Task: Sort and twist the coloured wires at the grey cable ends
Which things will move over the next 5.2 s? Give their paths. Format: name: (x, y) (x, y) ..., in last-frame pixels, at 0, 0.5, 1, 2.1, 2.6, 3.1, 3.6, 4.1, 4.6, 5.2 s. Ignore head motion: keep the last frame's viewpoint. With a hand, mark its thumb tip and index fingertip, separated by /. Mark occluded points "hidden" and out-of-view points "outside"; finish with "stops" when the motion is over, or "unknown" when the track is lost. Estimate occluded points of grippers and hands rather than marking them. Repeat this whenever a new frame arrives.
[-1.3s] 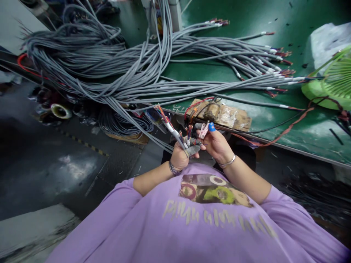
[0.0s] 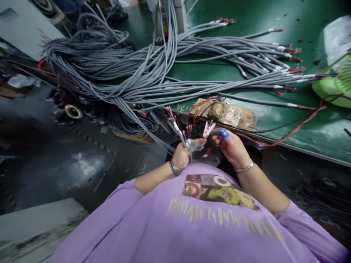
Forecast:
bunch of grey cables with coloured wire ends: (183, 140) (196, 146) (192, 145) (184, 141) (182, 142) (188, 142) (188, 139) (191, 136) (191, 137) (188, 138)
left hand: (198, 143)/(203, 143) (210, 161)/(207, 157) (207, 154)/(201, 154) (201, 144)/(199, 152) (200, 143)/(196, 151) (205, 148)/(200, 156) (203, 144)/(198, 149) stops
right hand: (221, 130)/(217, 134) (201, 147)/(205, 144) (202, 145)/(207, 147) (198, 140)/(203, 143) (201, 144)/(205, 146) (199, 141)/(203, 143) (213, 122)/(206, 131) (218, 115)/(205, 128) (220, 115)/(205, 130) (216, 120)/(205, 132)

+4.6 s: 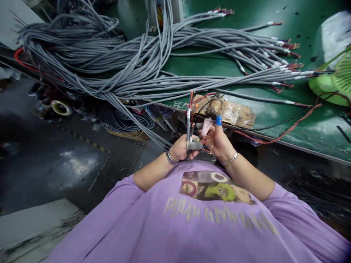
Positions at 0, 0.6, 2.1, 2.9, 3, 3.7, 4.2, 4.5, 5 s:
left hand: (203, 144)/(198, 149) (203, 142)/(198, 148) (205, 140)/(198, 146) (204, 143)/(198, 149) (203, 142)/(198, 146) (203, 141)/(198, 146) (207, 151)/(200, 153) (204, 145)/(198, 151) (202, 144)/(197, 148)
right hand: (219, 113)/(203, 128) (215, 118)/(203, 130) (211, 118)/(205, 127) (213, 117)/(203, 128) (211, 118)/(204, 129) (218, 115)/(204, 126) (199, 143)/(201, 144) (202, 141)/(201, 141) (205, 133)/(206, 138)

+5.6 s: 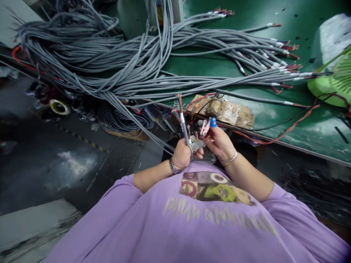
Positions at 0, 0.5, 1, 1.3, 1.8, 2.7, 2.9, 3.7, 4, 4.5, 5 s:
bunch of grey cables with coloured wire ends: (186, 136) (178, 140) (182, 138) (182, 138) (188, 142) (186, 141) (179, 140) (177, 138) (180, 138) (174, 140) (180, 139)
left hand: (205, 141)/(199, 146) (197, 141)/(194, 145) (200, 138)/(196, 145) (201, 140)/(196, 146) (206, 151)/(199, 154) (202, 150)/(198, 154) (197, 145)/(194, 149) (195, 139)/(192, 144) (199, 142)/(195, 146) (189, 136)/(188, 140) (197, 142)/(193, 147)
right hand: (214, 116)/(204, 127) (218, 113)/(204, 127) (211, 116)/(204, 125) (216, 116)/(204, 128) (201, 144)/(202, 145) (195, 143)/(195, 143) (200, 136)/(200, 136) (197, 141)/(201, 142) (195, 136)/(201, 141) (194, 148)/(199, 148) (194, 140)/(197, 141)

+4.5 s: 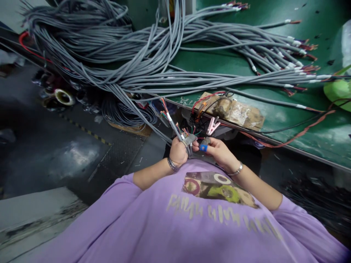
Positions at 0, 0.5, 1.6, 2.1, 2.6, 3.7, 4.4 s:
bunch of grey cables with coloured wire ends: (179, 137) (186, 137) (184, 137) (184, 136) (182, 137) (192, 134) (191, 134)
left hand: (196, 134)/(194, 138) (204, 141)/(198, 145) (202, 140)/(197, 145) (202, 140)/(198, 145) (199, 140)/(195, 144) (210, 141)/(202, 143) (210, 141)/(203, 144)
right hand: (200, 146)/(204, 147) (201, 138)/(203, 139) (203, 141)/(204, 139) (201, 140)/(204, 141) (214, 131)/(213, 136) (225, 114)/(212, 125) (228, 115)/(212, 127)

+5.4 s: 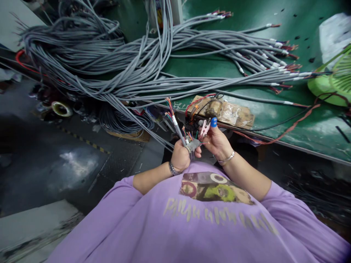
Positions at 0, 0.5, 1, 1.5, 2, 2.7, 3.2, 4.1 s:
bunch of grey cables with coloured wire ends: (182, 138) (182, 142) (193, 144) (186, 142) (182, 137) (187, 138) (187, 142) (186, 141)
left hand: (200, 140)/(196, 145) (199, 146)/(195, 150) (208, 155)/(201, 158) (204, 149)/(199, 154) (202, 139)/(197, 144) (205, 142)/(201, 147) (204, 149)/(199, 155) (203, 150)/(199, 154)

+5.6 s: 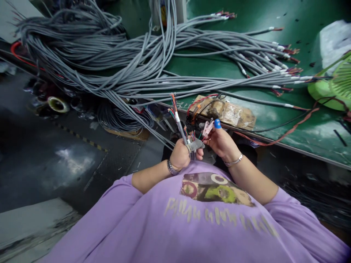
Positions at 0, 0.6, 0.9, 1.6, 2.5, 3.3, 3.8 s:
right hand: (217, 117)/(206, 129) (220, 115)/(206, 129) (212, 118)/(206, 128) (217, 115)/(201, 125) (215, 117)/(205, 125) (219, 120)/(211, 129) (201, 145)/(204, 143)

